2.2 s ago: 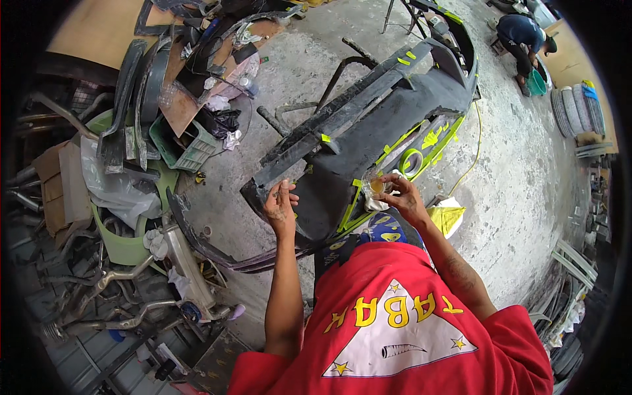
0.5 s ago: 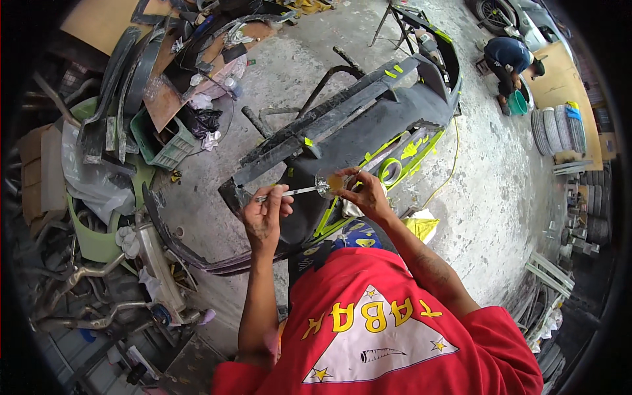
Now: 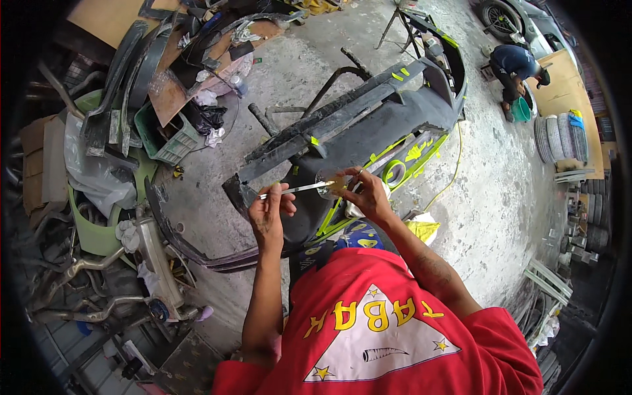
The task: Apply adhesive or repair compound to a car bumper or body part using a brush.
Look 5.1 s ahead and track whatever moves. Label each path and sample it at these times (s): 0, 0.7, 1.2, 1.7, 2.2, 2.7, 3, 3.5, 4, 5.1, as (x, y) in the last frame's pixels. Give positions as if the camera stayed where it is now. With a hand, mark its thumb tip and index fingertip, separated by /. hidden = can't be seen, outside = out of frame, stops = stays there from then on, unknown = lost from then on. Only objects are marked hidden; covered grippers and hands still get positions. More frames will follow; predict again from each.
thin metal applicator tool: (295, 190) (272, 183) (272, 180) (273, 181) (271, 182) (286, 181) (264, 196) (280, 188) stops
clear plastic cup of amber adhesive: (333, 185) (338, 170) (362, 173) (362, 176) (356, 177) (319, 158) (343, 155) (373, 190) (369, 187) (366, 187)
left hand: (277, 184)/(287, 185) (251, 179)/(261, 180) (258, 178)/(265, 177) (261, 177)/(267, 177) (256, 180)/(263, 179) (279, 184)/(282, 180) (261, 192)/(267, 187) (267, 193)/(274, 190) stops
right hand: (339, 191)/(341, 173) (341, 179)/(348, 163) (363, 184)/(369, 169) (364, 187)/(369, 172) (357, 185)/(361, 171) (325, 165)/(330, 152) (346, 167)/(350, 153) (376, 196)/(378, 183) (371, 194)/(374, 181) (368, 195)/(373, 181)

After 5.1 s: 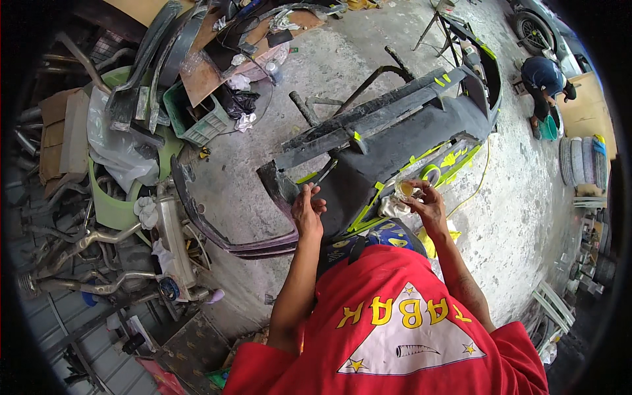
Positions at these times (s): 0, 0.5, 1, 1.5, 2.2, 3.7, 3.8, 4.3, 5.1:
thin metal applicator tool: (317, 180) (317, 181) (317, 181) (317, 183) (316, 183) (316, 183) (315, 182) (309, 182) (309, 209)
clear plastic cup of amber adhesive: (404, 189) (405, 188) (405, 189) (405, 189) (404, 190) (404, 191) (404, 192) (404, 197) (412, 224)
left hand: (305, 184)/(311, 182) (307, 184)/(313, 183) (307, 184)/(312, 181) (307, 186)/(313, 184) (307, 186)/(312, 184) (305, 186)/(311, 185) (302, 186)/(309, 184) (293, 185)/(300, 183) (284, 217)/(293, 211)

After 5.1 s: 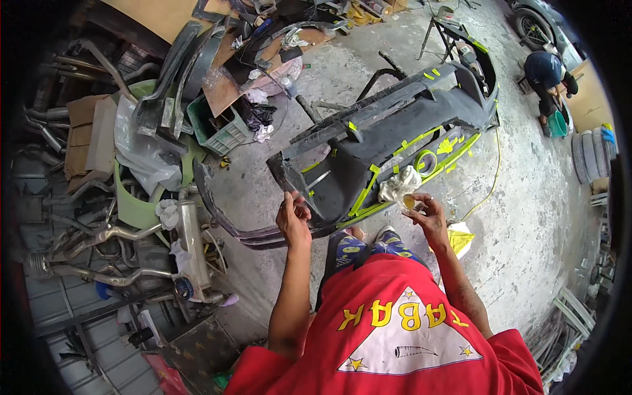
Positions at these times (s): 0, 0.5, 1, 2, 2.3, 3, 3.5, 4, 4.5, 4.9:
thin metal applicator tool: (309, 188) (298, 229) (267, 223) (277, 193) (286, 180) (301, 173) (302, 165) (309, 150) stops
clear plastic cup of amber adhesive: (407, 201) (390, 223) (331, 226) (317, 208) (320, 194) (326, 183) (339, 182) (355, 197) (356, 203) (354, 204)
left hand: (286, 192)/(295, 190) (278, 228)/(288, 225) (240, 219)/(253, 220) (261, 187)/(270, 191) (268, 172)/(276, 176) (289, 163)/(293, 167) (282, 149)/(289, 154) (294, 141)/(298, 144) (301, 140)/(304, 143) (301, 142)/(304, 144)
right hand: (407, 211)/(411, 197) (391, 232)/(394, 218) (333, 236)/(340, 223) (315, 215)/(324, 202) (319, 201)/(330, 190) (328, 190)/(337, 180) (338, 190)/(349, 181) (351, 204)/(365, 194) (354, 208)/(366, 199) (352, 210)/(364, 201)

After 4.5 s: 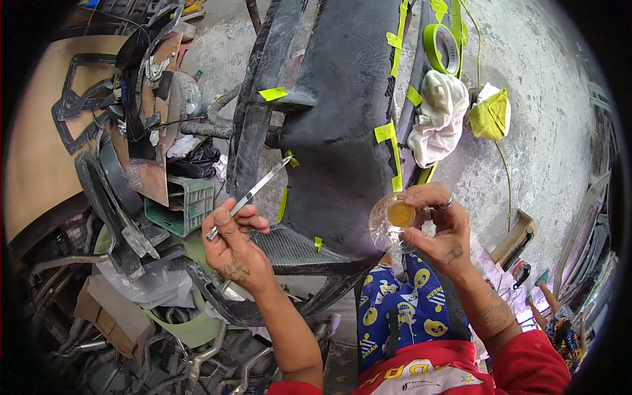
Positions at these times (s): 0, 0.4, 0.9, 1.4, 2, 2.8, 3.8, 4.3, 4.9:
left hand: (217, 212)/(230, 200) (220, 213)/(232, 202) (229, 211)/(236, 199) (233, 211)/(240, 200) unknown
right hand: (400, 230)/(409, 199) (399, 234)/(408, 204) (397, 235)/(406, 204) (397, 235)/(405, 206) (396, 236)/(403, 207) (395, 240)/(402, 210) unknown

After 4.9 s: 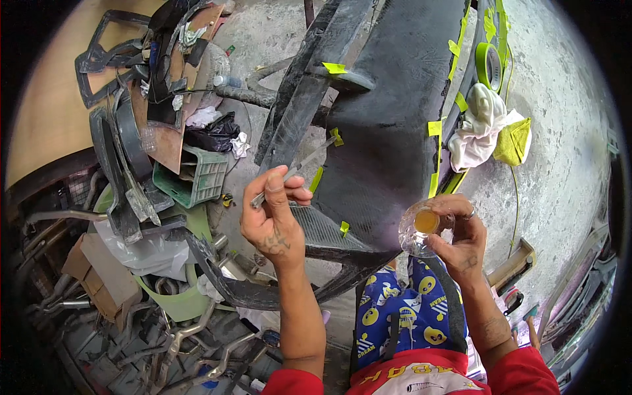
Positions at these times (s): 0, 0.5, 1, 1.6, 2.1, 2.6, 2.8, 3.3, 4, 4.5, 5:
thin metal applicator tool: (293, 171) (261, 209) (293, 281) (319, 281) (329, 274) (331, 251) (332, 243) (328, 234) (335, 244) (338, 234) (337, 230)
clear plastic cup of amber adhesive: (424, 225) (410, 225) (363, 228) (365, 239) (383, 212) (434, 225) (457, 232) (464, 232) (456, 206) (419, 84) (409, 68)
left hand: (273, 175)/(280, 168) (230, 219)/(246, 205) (255, 299)/(270, 282) (284, 300)/(299, 287) (296, 300)/(310, 282) (320, 288)/(324, 268) (325, 276)/(327, 258) (323, 260)/(322, 247) (332, 260)/(326, 249) (340, 250)/(333, 240) (343, 236)/(335, 231)
right hand: (424, 236)/(435, 209) (413, 236)/(425, 208) (374, 236)/(373, 206) (377, 248)/(374, 221) (388, 229)/(387, 199) (446, 230)/(428, 202) (464, 231)/(444, 208) (474, 232)/(454, 207) (464, 207)/(443, 183) (430, 119)/(402, 68) (421, 97)/(393, 53)

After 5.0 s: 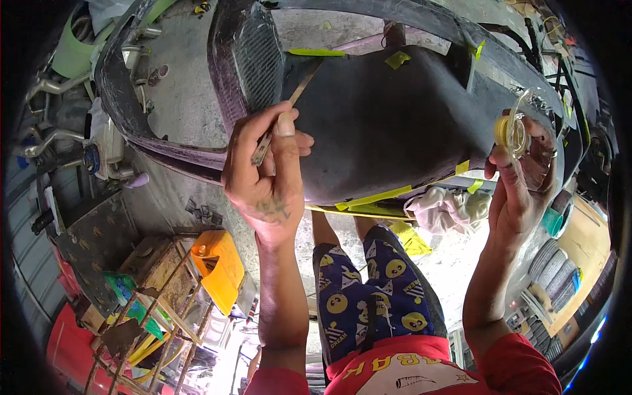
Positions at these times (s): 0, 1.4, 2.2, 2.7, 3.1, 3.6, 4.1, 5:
thin metal applicator tool: (288, 107) (282, 110) (285, 110) (284, 110) (279, 111) (249, 155) (372, 192) (263, 121)
clear plastic cup of amber adhesive: (519, 133) (503, 132) (499, 130) (496, 127) (494, 127) (467, 128) (425, 134) (464, 86)
left hand: (285, 119)/(284, 104) (279, 120)/(280, 104) (281, 121)/(280, 104) (281, 123)/(280, 106) (273, 125)/(274, 107) (161, 249)/(172, 197) (376, 228)/(368, 200) (223, 154)/(233, 131)
right hand: (501, 150)/(522, 115) (483, 155)/(506, 114) (477, 154)/(503, 113) (474, 151)/(499, 109) (472, 152)/(498, 109) (447, 151)/(481, 105) (420, 155)/(445, 117) (447, 113)/(469, 79)

